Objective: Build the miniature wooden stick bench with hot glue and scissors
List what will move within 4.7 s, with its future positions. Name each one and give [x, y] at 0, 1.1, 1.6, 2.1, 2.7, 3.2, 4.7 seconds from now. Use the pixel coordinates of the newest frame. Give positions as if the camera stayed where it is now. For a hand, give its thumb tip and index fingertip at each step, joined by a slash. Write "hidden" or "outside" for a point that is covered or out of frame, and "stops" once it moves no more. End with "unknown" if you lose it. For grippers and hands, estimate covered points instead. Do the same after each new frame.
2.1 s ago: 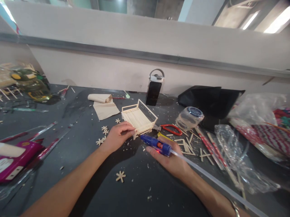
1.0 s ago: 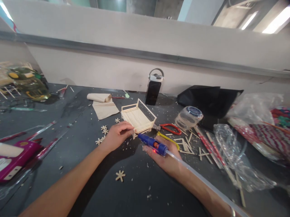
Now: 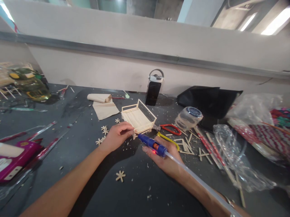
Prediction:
blue hot glue gun: [154, 145] [155, 147] [154, 145] [157, 145] [154, 146] [153, 147] [174, 135]
left hand: [135, 131]/[136, 133] [135, 131]/[136, 133] [135, 131]/[137, 133] [134, 132]/[137, 132] [136, 131]/[138, 133] [136, 131]/[138, 134] [148, 126]/[146, 122]
right hand: [145, 148]/[158, 153] [145, 149]/[156, 154] [145, 147]/[157, 152] [148, 148]/[156, 152] [145, 148]/[156, 153] [145, 149]/[155, 153] [166, 137]/[172, 141]

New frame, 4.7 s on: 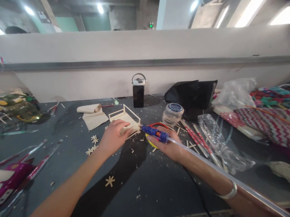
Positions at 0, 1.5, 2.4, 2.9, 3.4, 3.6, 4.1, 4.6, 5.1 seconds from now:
left hand: [131, 129]/[131, 126] [136, 124]/[140, 124] [137, 123]/[140, 124] [136, 124]/[140, 124] [136, 124]/[140, 124] [136, 124]/[140, 124] [136, 124]/[139, 124] [136, 124]/[139, 123] [126, 129]/[124, 123]
right hand: [149, 137]/[156, 140] [148, 135]/[157, 139] [147, 135]/[158, 139] [147, 136]/[156, 139] [147, 136]/[157, 139] [147, 137]/[157, 140] [147, 137]/[156, 141] [148, 138]/[157, 141] [157, 134]/[160, 132]

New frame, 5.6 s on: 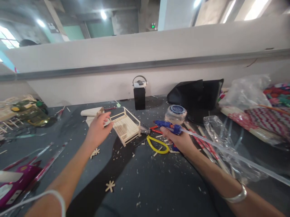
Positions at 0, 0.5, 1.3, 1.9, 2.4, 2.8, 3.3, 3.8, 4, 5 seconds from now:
miniature wooden stick bench: [126, 127] [126, 128] [123, 138] [120, 148] [119, 148] [117, 143] [124, 146] stops
blue hot glue gun: [170, 128] [169, 129] [167, 131] [166, 134] [165, 134] [165, 135] [151, 135] [129, 126] stops
left hand: [114, 122]/[112, 114] [125, 116]/[133, 113] [126, 122]/[121, 124] [119, 127]/[117, 129] [124, 130]/[129, 127] [121, 126]/[121, 125] [120, 129]/[122, 127] [119, 132]/[120, 126] stops
right hand: [161, 128]/[163, 133] [160, 129]/[163, 133] [158, 131]/[158, 134] [156, 135]/[157, 133] [155, 136]/[156, 133] [155, 137]/[156, 136] [141, 137]/[146, 144] [120, 129]/[129, 138] [119, 128]/[128, 136] [121, 128]/[130, 137]

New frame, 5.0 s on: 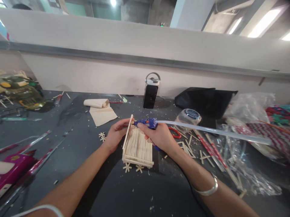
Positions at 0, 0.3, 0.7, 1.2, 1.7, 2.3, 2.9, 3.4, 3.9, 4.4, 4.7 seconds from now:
blue hot glue gun: [147, 123] [147, 123] [147, 123] [147, 124] [147, 124] [156, 131] [177, 142] [184, 154] [174, 167] [177, 175] [180, 184]
left hand: [134, 128]/[134, 121] [134, 128]/[134, 121] [134, 129]/[134, 120] [133, 128]/[134, 121] [133, 129]/[134, 122] [132, 129]/[128, 115] [132, 128]/[129, 115] [132, 129]/[133, 120] [132, 129]/[134, 123] [126, 123]/[125, 127] [113, 138]/[109, 150]
right hand: [139, 124]/[146, 135] [139, 124]/[146, 136] [138, 124]/[146, 136] [138, 125]/[145, 136] [139, 126]/[146, 137] [146, 132]/[155, 146] [166, 145]/[170, 149] [177, 157]/[178, 152] [170, 174]/[173, 164] [184, 182]/[175, 170] [174, 147]/[170, 145]

